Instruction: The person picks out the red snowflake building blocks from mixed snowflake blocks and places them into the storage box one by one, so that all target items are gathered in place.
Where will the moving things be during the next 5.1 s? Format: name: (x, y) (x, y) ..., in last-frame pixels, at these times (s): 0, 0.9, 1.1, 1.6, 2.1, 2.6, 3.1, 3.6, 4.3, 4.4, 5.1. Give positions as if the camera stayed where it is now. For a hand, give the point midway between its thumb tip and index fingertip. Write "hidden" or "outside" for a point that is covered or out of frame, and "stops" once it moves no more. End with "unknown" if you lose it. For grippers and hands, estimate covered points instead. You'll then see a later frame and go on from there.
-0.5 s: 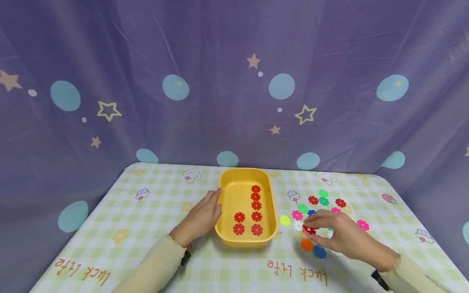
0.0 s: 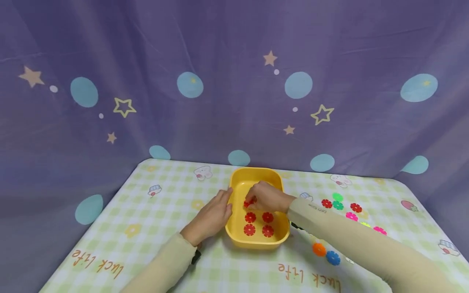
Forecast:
red snowflake block: (356, 208) (357, 206) (358, 206) (354, 202) (353, 202) (329, 190) (258, 194) (252, 196) stops
right hand: (242, 208) (341, 201) (348, 208) (344, 206) (343, 205) (317, 193) (250, 198) (245, 197) (250, 187) (262, 182) (319, 202)

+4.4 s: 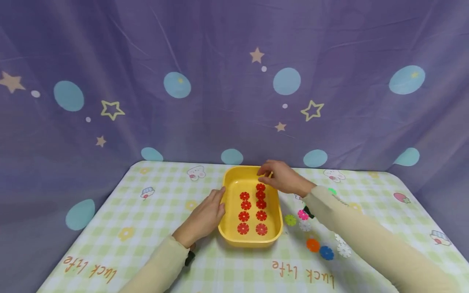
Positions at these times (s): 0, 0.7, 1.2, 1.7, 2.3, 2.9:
red snowflake block: (320, 198) (319, 197) (319, 196) (319, 197) (272, 189) (246, 188)
right hand: (254, 180) (311, 199) (310, 198) (309, 199) (264, 192) (241, 188)

